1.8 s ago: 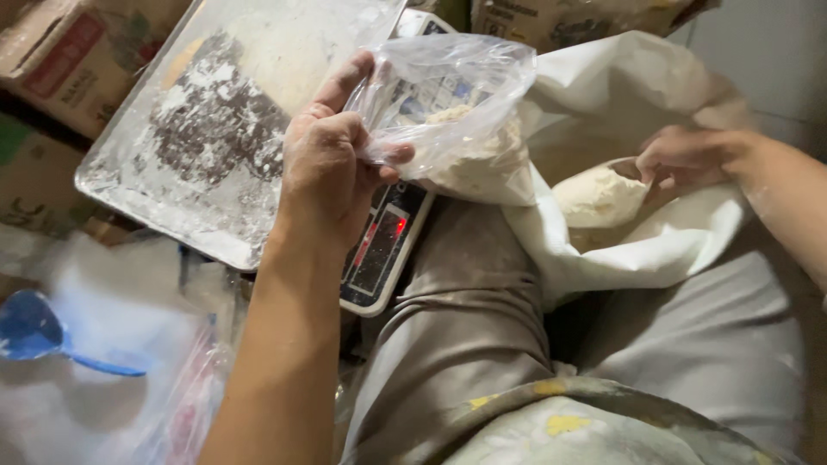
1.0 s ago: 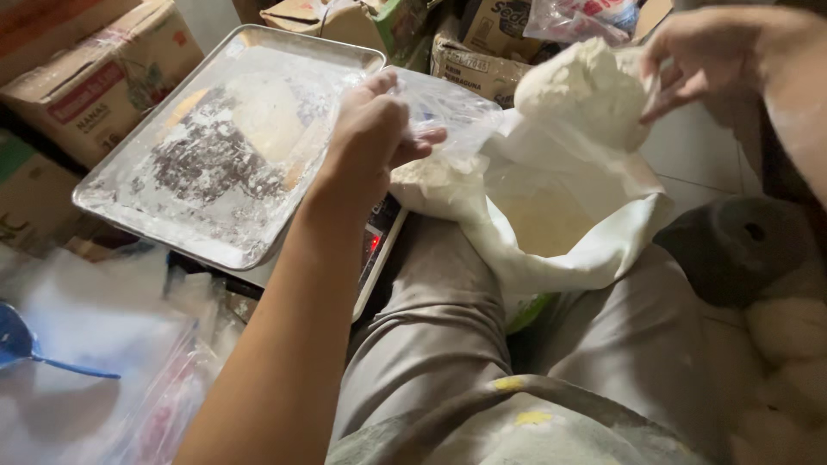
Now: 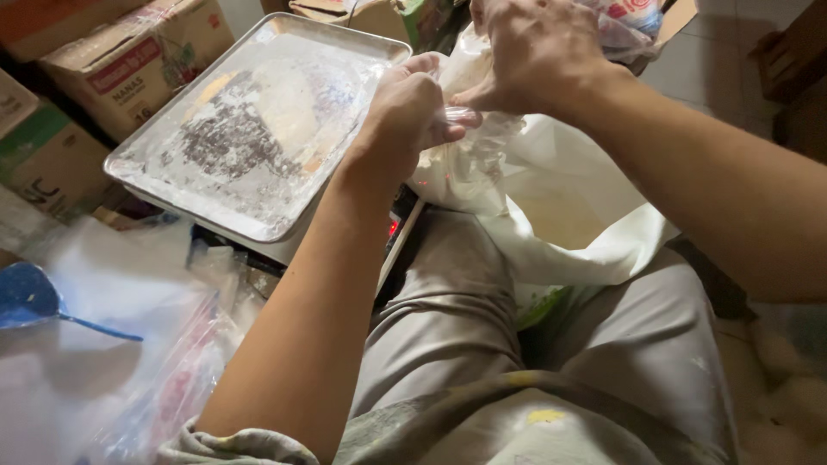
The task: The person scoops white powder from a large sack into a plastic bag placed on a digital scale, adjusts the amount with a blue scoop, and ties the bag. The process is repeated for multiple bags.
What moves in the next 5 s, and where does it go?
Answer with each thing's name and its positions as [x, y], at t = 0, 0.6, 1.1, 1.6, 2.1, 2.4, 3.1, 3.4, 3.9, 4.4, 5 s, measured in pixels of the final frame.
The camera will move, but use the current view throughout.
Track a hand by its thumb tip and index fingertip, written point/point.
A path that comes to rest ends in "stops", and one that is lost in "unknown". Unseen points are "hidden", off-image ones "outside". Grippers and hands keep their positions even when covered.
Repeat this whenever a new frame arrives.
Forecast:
clear plastic bag of white powder: [463, 161] [452, 166] [458, 153] [465, 149] [464, 144] [461, 144] [458, 147] [466, 121] outside [268, 65] [268, 93]
translucent plastic scoop: [472, 62] [453, 78] [488, 41] [532, 11] [600, 117] [557, 212] hidden hidden hidden hidden hidden
left hand: [435, 104]/[435, 60] [418, 118]/[430, 63] [414, 122]/[420, 68] [415, 122]/[420, 66] [412, 130]/[418, 74] [413, 119]/[413, 78] [431, 89]/[422, 125] [420, 39]/[419, 88] outside outside/[179, 25] outside
right hand: [451, 109]/[486, 22] [450, 125]/[451, 43] [475, 102]/[494, 10] [527, 46]/outside [639, 103]/[655, 116] [579, 128]/[600, 136] [506, 116]/[493, 102] [527, 58]/[528, 18] outside outside [449, 35]/[462, 20]

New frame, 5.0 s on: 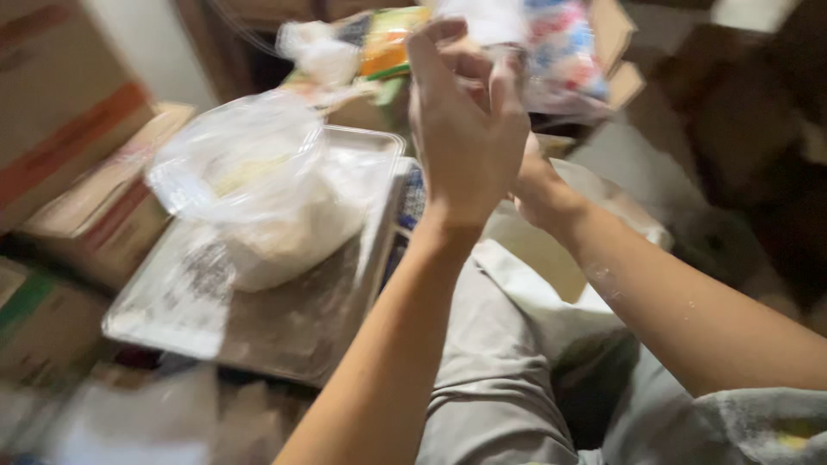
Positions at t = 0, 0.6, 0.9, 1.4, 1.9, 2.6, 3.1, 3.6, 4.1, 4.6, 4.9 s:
large white sack of powder: [556, 265] [556, 265] [556, 265] [556, 265] [610, 269] [579, 254] [570, 246] [534, 247] stops
left hand: [507, 66]/[457, 38] [666, 257]/[643, 247] [669, 272]/[642, 256] [618, 289]/[588, 276] [562, 285]/[527, 267] [523, 267]/[456, 259] [504, 265]/[462, 246] [483, 256]/[458, 238] [475, 249]/[455, 231] stops
right hand: [470, 141]/[470, 120] [634, 289]/[640, 269] [646, 312]/[646, 290] [626, 295]/[615, 277] [554, 304]/[547, 283] [539, 316]/[518, 317] [494, 279]/[492, 263] [477, 311]/[468, 289] [508, 292]/[500, 263] [500, 306]/[499, 281] [498, 306]/[497, 283]

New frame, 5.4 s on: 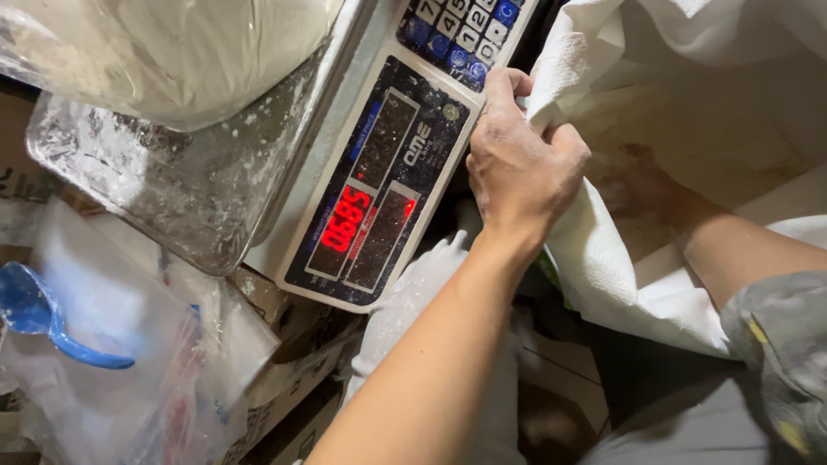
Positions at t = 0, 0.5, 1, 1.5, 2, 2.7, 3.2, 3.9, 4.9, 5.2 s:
clear plastic bag of white powder: [174, 54] [174, 54] [174, 54] [174, 54] [174, 54] [174, 54] [174, 54] [174, 54] [147, 53] [123, 71]
translucent plastic scoop: hidden hidden hidden hidden [592, 163] [683, 200] [726, 198] [798, 60] outside outside
large white sack of powder: [691, 155] [686, 156] [669, 143] [673, 144] [739, 175] outside [807, 337] outside [650, 445] [650, 445]
left hand: [554, 125]/[525, 85] [547, 129]/[522, 90] [548, 124]/[523, 87] [556, 117]/[536, 73] [556, 140]/[537, 91] [582, 196]/[538, 133] [638, 266]/[600, 186] [516, 279]/[419, 158] outside outside
right hand: [586, 187]/[598, 153] [633, 160]/[650, 136] [593, 139]/[603, 123] [583, 166]/[586, 156] [605, 157]/[598, 161] [758, 210]/[745, 202] outside outside unknown

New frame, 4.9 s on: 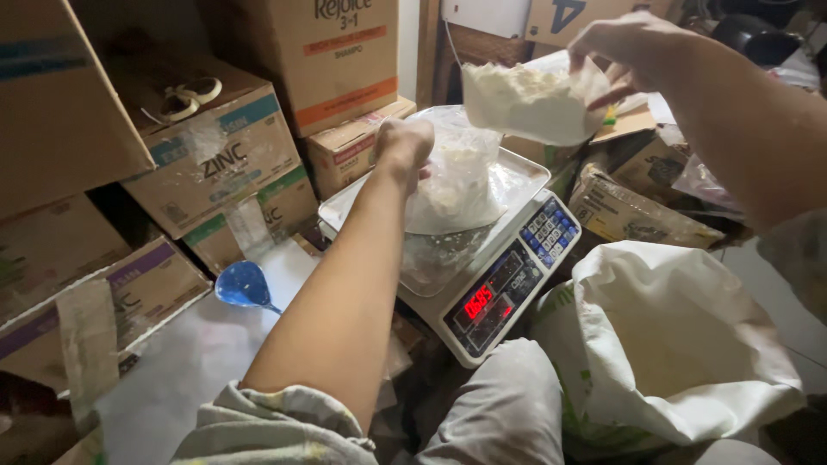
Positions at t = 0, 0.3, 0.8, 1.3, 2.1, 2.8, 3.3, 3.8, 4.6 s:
clear plastic bag of white powder: [455, 174] [449, 175] [449, 177] [445, 173] [446, 161] [439, 158] [446, 159] [447, 168] [450, 172]
translucent plastic scoop: [532, 101] [479, 100] [457, 94] [476, 87] [495, 72] [521, 80] [497, 89] [505, 101] [518, 113]
left hand: [421, 130]/[415, 138] [421, 106]/[429, 108] [419, 111]/[428, 116] [418, 95]/[425, 94] [381, 85]/[398, 99] [381, 144]/[388, 127] [378, 112]/[399, 105] [374, 122]/[391, 125] [383, 149]/[389, 147]
right hand: [580, 64]/[588, 65] [470, 75]/[485, 46] [456, 120]/[438, 71] [461, 83]/[497, 49] [548, 21]/[580, 25] [554, 41]/[577, 40] [497, 79]/[538, 37] [527, 66]/[568, 67] [547, 75]/[576, 75]

